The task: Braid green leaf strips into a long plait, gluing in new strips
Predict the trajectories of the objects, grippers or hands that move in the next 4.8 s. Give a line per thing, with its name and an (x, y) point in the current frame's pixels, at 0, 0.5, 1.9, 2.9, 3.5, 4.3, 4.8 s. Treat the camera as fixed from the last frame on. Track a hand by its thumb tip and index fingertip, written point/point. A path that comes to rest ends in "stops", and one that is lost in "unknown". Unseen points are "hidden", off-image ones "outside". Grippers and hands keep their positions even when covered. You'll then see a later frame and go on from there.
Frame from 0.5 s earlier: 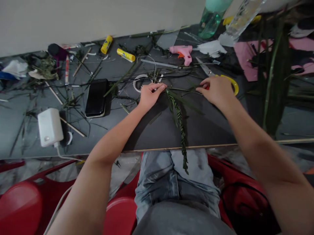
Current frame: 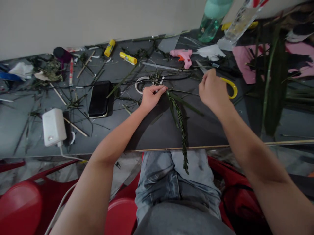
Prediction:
long green leaf strip: (192, 93) (195, 100) (195, 102) (192, 103) (192, 106) stops
right hand: (202, 82)/(201, 77) (173, 91)/(176, 98) (171, 95)/(175, 100) (171, 94)/(173, 103) (175, 81)/(180, 93) (172, 93)/(173, 97) (172, 91)/(173, 95)

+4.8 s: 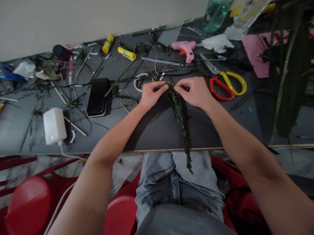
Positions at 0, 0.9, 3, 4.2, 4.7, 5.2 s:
black smartphone: (98, 97) (98, 97) hidden (119, 89) (121, 89) (123, 66)

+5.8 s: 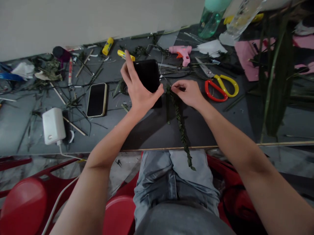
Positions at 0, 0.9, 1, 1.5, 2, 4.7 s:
black smartphone: (149, 82) (153, 90) (153, 91) (152, 91) (152, 91) (116, 89)
left hand: (167, 86)/(127, 47) (136, 67)/(159, 72) (129, 67)/(157, 66) (127, 68)/(157, 67) (128, 68)/(156, 73) (106, 71)/(111, 81)

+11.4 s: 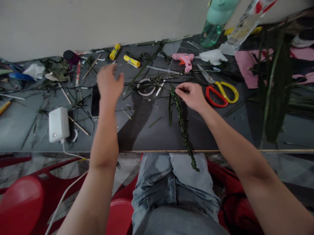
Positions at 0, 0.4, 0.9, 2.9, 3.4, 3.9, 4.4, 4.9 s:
braided green leaf plait: (183, 129) (183, 122) (168, 118) hidden (172, 95) (149, 38) (73, 2) (164, 86)
long green leaf strip: hidden hidden (200, 118) (174, 94) (180, 106) (168, 47) (169, 86) (169, 105)
left hand: (130, 73)/(129, 72) (183, 89)/(182, 78) (176, 85)/(179, 79) unknown
right hand: (175, 91)/(174, 92) (189, 81)/(187, 82) (188, 75)/(182, 84) (178, 94)/(173, 96) (175, 108)/(171, 109) (182, 46)/(170, 46) outside (174, 106)/(172, 107)

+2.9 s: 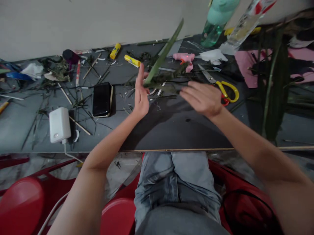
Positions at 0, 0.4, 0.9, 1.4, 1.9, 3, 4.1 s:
braided green leaf plait: hidden (176, 94) (153, 37) (77, 0) (167, 85) stops
long green leaf strip: (177, 93) (183, 105) (173, 46) (172, 85) (171, 104) (187, 108) (191, 107)
right hand: (180, 93)/(175, 95) (178, 107)/(173, 108) (187, 45)/(173, 45) outside (176, 105)/(174, 106) (180, 108)/(178, 107) unknown

